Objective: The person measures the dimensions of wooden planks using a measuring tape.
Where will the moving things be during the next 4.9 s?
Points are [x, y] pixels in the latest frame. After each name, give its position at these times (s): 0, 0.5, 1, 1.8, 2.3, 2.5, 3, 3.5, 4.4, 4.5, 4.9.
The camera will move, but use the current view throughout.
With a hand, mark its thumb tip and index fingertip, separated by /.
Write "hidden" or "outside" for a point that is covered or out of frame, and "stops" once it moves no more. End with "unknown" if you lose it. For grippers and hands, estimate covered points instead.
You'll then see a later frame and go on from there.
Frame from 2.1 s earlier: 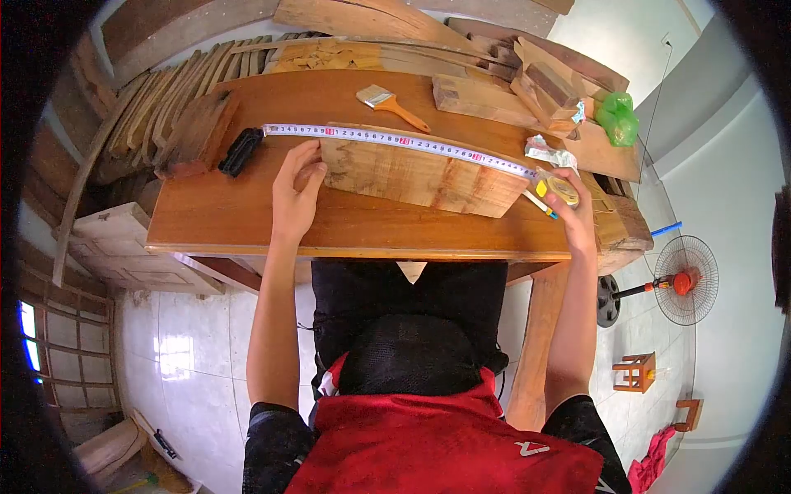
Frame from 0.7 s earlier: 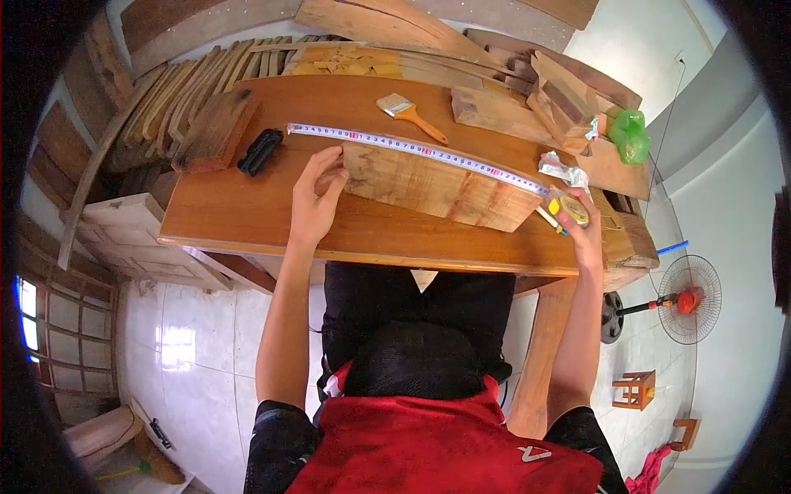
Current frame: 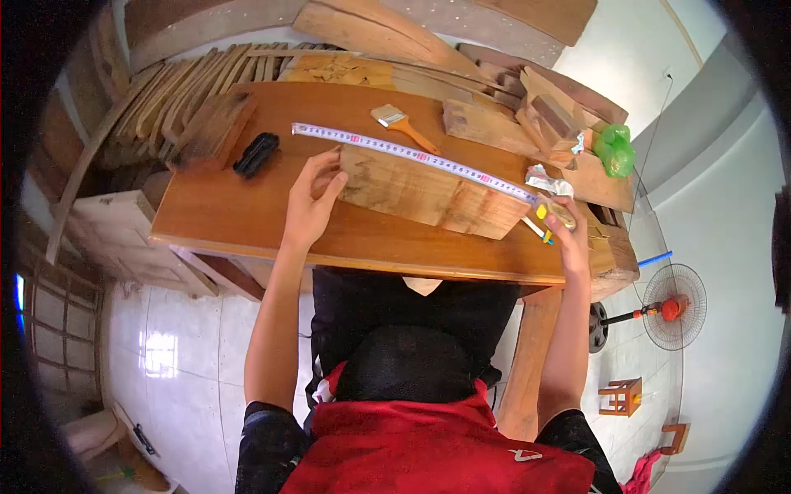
light wooden plank block: [430, 191] [431, 199] [449, 212] [463, 225] [465, 221] [466, 221] [460, 223] [454, 223] [464, 225] stops
yellow tape measure: [556, 214] [558, 223] [493, 299] [527, 322] [545, 321] [546, 321] [535, 321] [540, 323] [534, 333] stops
left hand: [343, 177]/[337, 156] [348, 218]/[332, 180] [419, 292]/[395, 268] [436, 312]/[432, 280] [435, 298]/[433, 278] [433, 300]/[433, 289] [430, 302]/[423, 297] [426, 301]/[424, 282] [427, 300]/[429, 272] stops
right hand: [547, 215]/[551, 203] [548, 222]/[553, 209] [460, 318]/[491, 274] [501, 338]/[523, 299] [521, 339]/[542, 300] [522, 340]/[544, 297] [510, 342]/[533, 297] [515, 343]/[536, 302] [504, 353]/[531, 311] [505, 353]/[531, 312] [498, 353]/[526, 311]

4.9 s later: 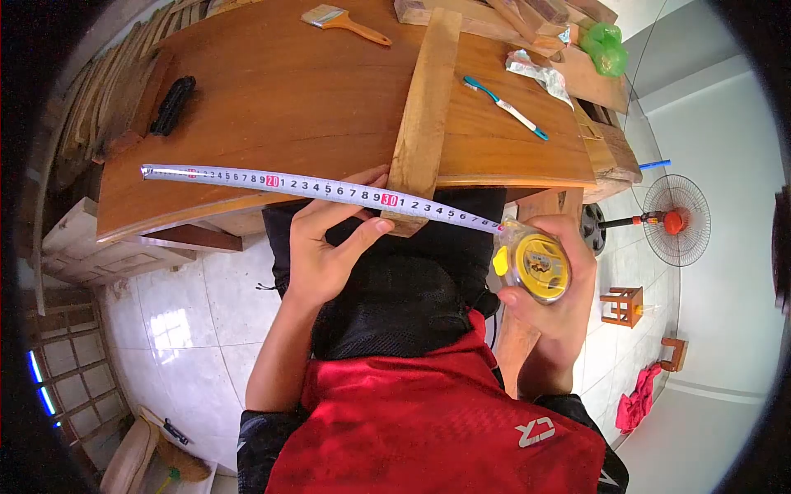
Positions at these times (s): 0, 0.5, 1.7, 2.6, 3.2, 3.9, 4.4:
yellow tape measure: [534, 264] [528, 264] [501, 254] [497, 254] [499, 255] [495, 252] [473, 241]
left hand: [387, 226]/[382, 191] [384, 224]/[381, 195] [385, 223]/[382, 193] [379, 221]/[374, 186] [373, 215]/[371, 176] [376, 211]/[374, 176] [380, 207]/[376, 169]
right hand: [492, 296]/[527, 233] [486, 295]/[523, 228] [458, 289]/[498, 222] [454, 286]/[496, 221] [454, 285]/[494, 228] [450, 284]/[493, 229] [423, 274]/[478, 213]

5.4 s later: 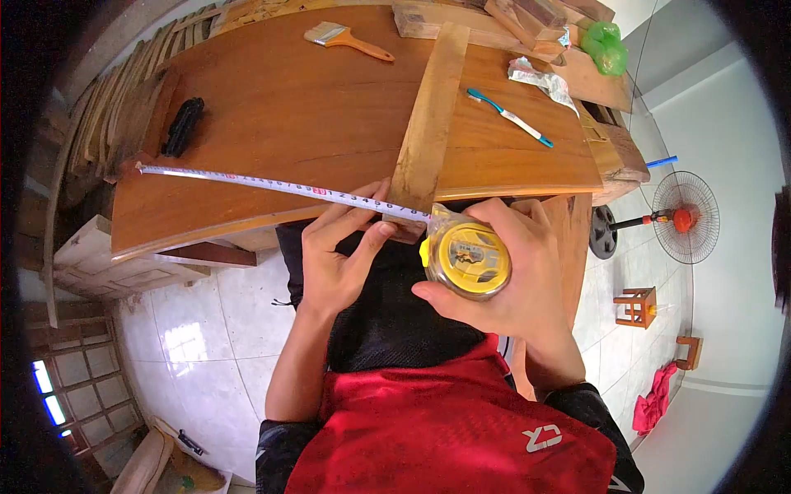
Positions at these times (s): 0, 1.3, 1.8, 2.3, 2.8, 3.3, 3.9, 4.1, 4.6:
light wooden plank block: [430, 127] [426, 128] [421, 126] [402, 127] [392, 137] stops
yellow tape measure: [467, 257] [518, 234] [534, 227] [524, 224] [497, 208] [496, 201] [488, 211] [481, 219] [489, 221]
left hand: [388, 224]/[382, 189] [387, 229]/[379, 193] [397, 235]/[408, 222] [407, 235]/[409, 226] [396, 238]/[383, 229] [396, 233]/[383, 230] [374, 235]/[360, 230] [358, 234]/[345, 226] [351, 232]/[345, 227]
right hand: [422, 289]/[470, 228] [490, 267]/[502, 219] [520, 249]/[516, 205] [511, 244]/[508, 208] [527, 209]/[479, 195] [521, 208]/[482, 186] [516, 217]/[471, 193] [512, 227]/[464, 200] [521, 233]/[470, 202]

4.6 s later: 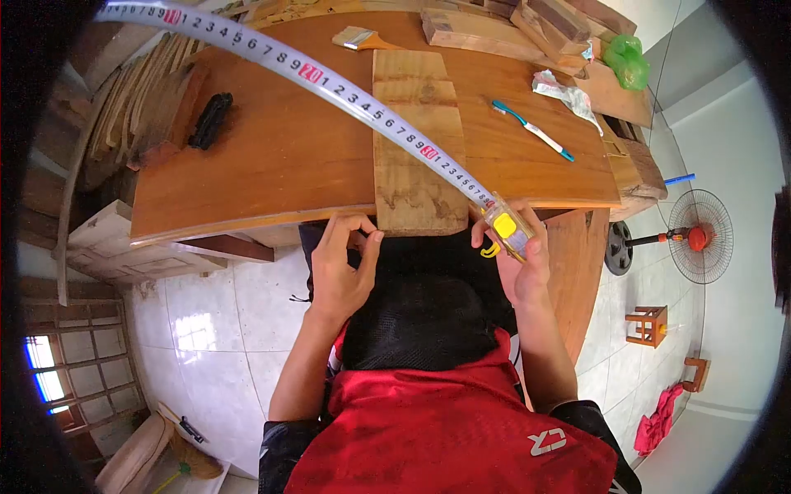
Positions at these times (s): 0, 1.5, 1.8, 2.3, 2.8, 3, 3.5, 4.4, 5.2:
light wooden plank block: [419, 142] [418, 140] [418, 140] [418, 138] [407, 115] stops
yellow tape measure: [509, 231] [546, 212] [529, 214] [503, 236] [557, 182] [554, 151] [539, 153] [558, 153] [564, 160]
left hand: [375, 234]/[369, 229] [350, 51]/[350, 50] [359, 19]/[372, 42] [349, 58]/[351, 55] [300, 131]/[293, 126] [285, 132]/[282, 127] [261, 140]/[242, 120] [279, 146]/[280, 146] [290, 149]/[283, 142]
right hand: [540, 244]/[492, 211] [579, 193]/[536, 194] [556, 188]/[512, 207] [534, 216]/[490, 216] [574, 169]/[547, 172] [571, 140]/[547, 146] [552, 144]/[530, 149] [571, 145]/[566, 139] [550, 156]/[556, 148]

